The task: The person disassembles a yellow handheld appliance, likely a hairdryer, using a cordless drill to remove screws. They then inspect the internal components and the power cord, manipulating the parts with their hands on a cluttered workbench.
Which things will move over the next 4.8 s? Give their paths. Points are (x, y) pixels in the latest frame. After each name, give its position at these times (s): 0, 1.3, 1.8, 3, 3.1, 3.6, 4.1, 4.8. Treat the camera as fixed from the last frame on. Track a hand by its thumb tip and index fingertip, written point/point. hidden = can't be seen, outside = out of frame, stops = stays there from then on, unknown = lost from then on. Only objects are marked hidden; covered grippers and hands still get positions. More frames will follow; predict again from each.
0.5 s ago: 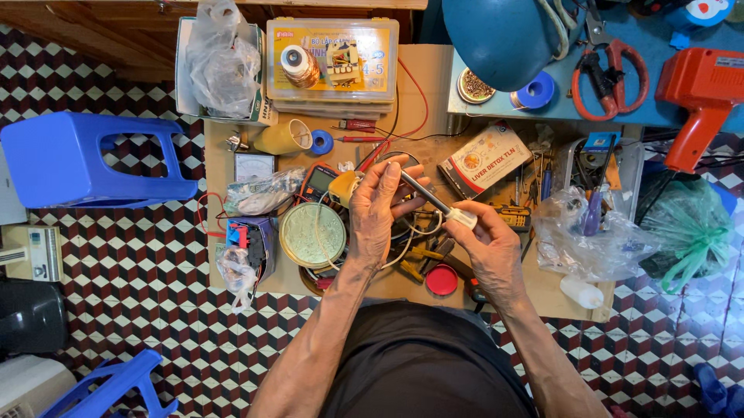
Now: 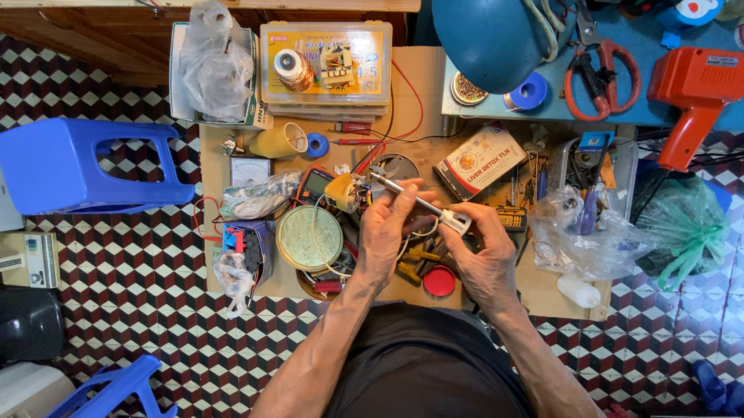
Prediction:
left hand: (408, 192)/(419, 183) (424, 208)/(436, 210) (422, 203)/(436, 204) (431, 225)/(438, 214) (431, 227)/(439, 215) stops
right hand: (443, 230)/(452, 210) (442, 234)/(452, 209) (442, 240)/(457, 208) (439, 249)/(457, 213) stops

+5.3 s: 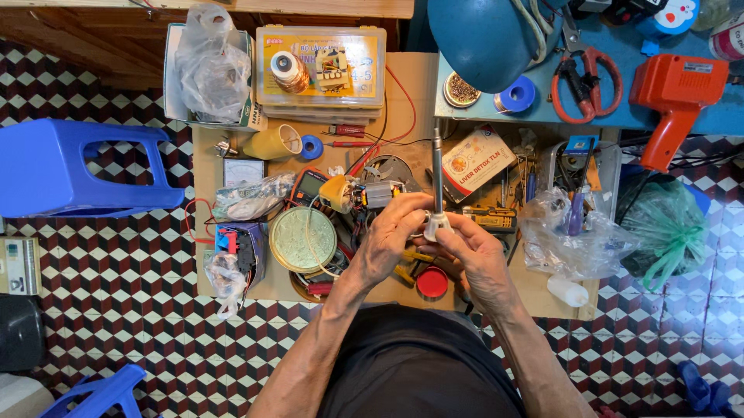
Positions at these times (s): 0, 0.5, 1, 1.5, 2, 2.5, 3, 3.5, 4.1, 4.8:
metal shaft with white plastic coupling: (438, 183) (458, 192) (471, 212) (479, 218) (490, 236) (502, 249) (502, 255) (498, 248) (470, 256) (459, 242)
left hand: (415, 215)/(429, 204) (450, 245)/(442, 202) (439, 244)/(435, 216) (439, 240)/(434, 215) (443, 251)/(447, 225) (455, 261)/(458, 232) (451, 265)/(457, 238) (450, 262)/(455, 235) (431, 272)/(433, 250) (420, 244)/(420, 236)
right hand: (445, 233)/(433, 217) (442, 228)/(429, 220) (469, 214)/(457, 206) (470, 222)/(468, 210) (456, 246)/(456, 230) (465, 255)/(466, 239) (465, 259)/(466, 244) (463, 256)/(462, 242) (445, 264)/(442, 252) (454, 272)/(456, 252)

